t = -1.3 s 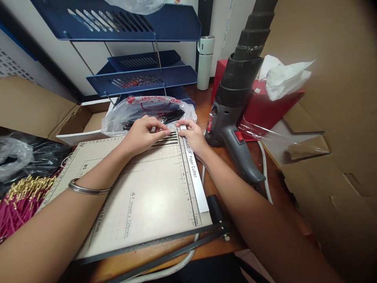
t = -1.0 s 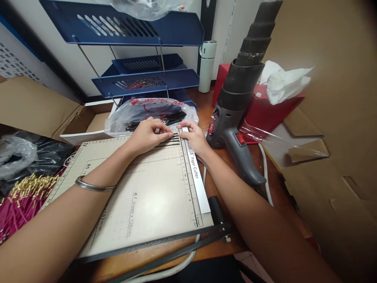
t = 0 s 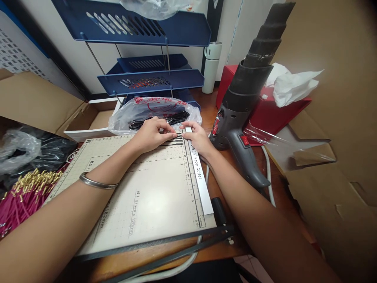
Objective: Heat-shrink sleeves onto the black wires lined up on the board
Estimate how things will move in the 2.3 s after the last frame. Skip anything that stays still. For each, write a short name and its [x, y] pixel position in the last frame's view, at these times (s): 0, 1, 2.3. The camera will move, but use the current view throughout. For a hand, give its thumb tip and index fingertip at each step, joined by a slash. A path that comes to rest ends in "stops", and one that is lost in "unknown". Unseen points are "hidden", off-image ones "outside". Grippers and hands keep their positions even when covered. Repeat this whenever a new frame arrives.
left hand: [177, 135]/[174, 137] [178, 132]/[175, 134] [164, 122]/[164, 127]
right hand: [182, 135]/[182, 125] [181, 132]/[182, 125] [240, 157]/[242, 134]

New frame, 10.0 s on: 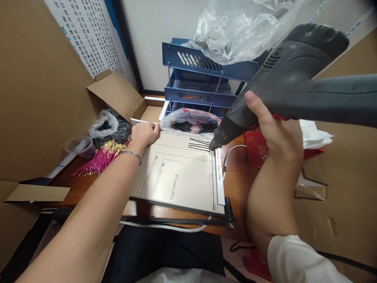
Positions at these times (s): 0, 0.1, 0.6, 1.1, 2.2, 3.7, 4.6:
dark gray heat gun: [286, 79] [290, 78] [288, 80] [291, 81] [297, 81] [292, 81] [288, 83]
left hand: [159, 124]/[155, 130] [159, 124]/[154, 130] [158, 125]/[155, 130] [188, 147]/[185, 146] [200, 146]/[197, 127] [190, 135]/[182, 135] [193, 138]/[192, 131]
right hand: [248, 97]/[254, 85] [251, 98]/[257, 85] [257, 102]/[260, 83] [255, 95]/[263, 84] [262, 101]/[266, 98] [255, 96]/[268, 84] [254, 97]/[261, 83]

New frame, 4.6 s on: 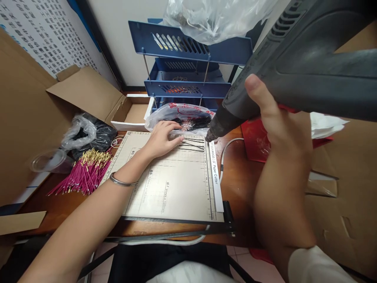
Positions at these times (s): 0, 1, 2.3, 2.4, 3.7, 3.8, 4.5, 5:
dark gray heat gun: [296, 57] [295, 56] [288, 59] [289, 58] [301, 52] [305, 51] [317, 44] [308, 54]
left hand: [184, 138]/[182, 129] [190, 150]/[194, 138] [186, 141]/[184, 144] [185, 141]/[183, 143] [195, 170]/[192, 151] [190, 166]/[191, 151] [192, 167]/[187, 149] [195, 160]/[192, 142]
right hand: [249, 82]/[258, 63] [250, 79]/[258, 65] [246, 86]/[259, 64] [246, 86]/[261, 65] [254, 79]/[268, 58] [255, 78]/[269, 60] [268, 74]/[275, 60] [261, 78]/[268, 71]

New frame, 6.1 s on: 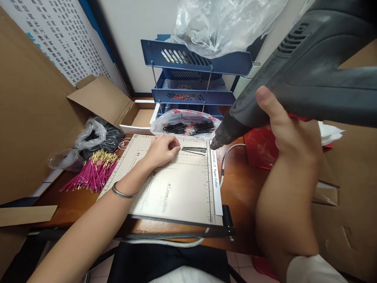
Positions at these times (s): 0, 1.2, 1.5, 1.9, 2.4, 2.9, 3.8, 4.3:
dark gray heat gun: [302, 68] [289, 72] [299, 62] [291, 70] [294, 68] [299, 64] [305, 71] [280, 111]
left hand: [179, 147]/[177, 148] [177, 141]/[164, 148] [175, 143]/[165, 149] [179, 143]/[167, 149] [185, 144]/[183, 147] [180, 147]/[184, 153] [176, 170]/[166, 183] [263, 186]/[259, 165]
right hand: [257, 92]/[269, 78] [248, 96]/[270, 78] [253, 91]/[270, 74] [249, 92]/[260, 82] [252, 91]/[265, 77] [257, 87]/[268, 76] [260, 93]/[274, 82] [344, 98]/[271, 93]

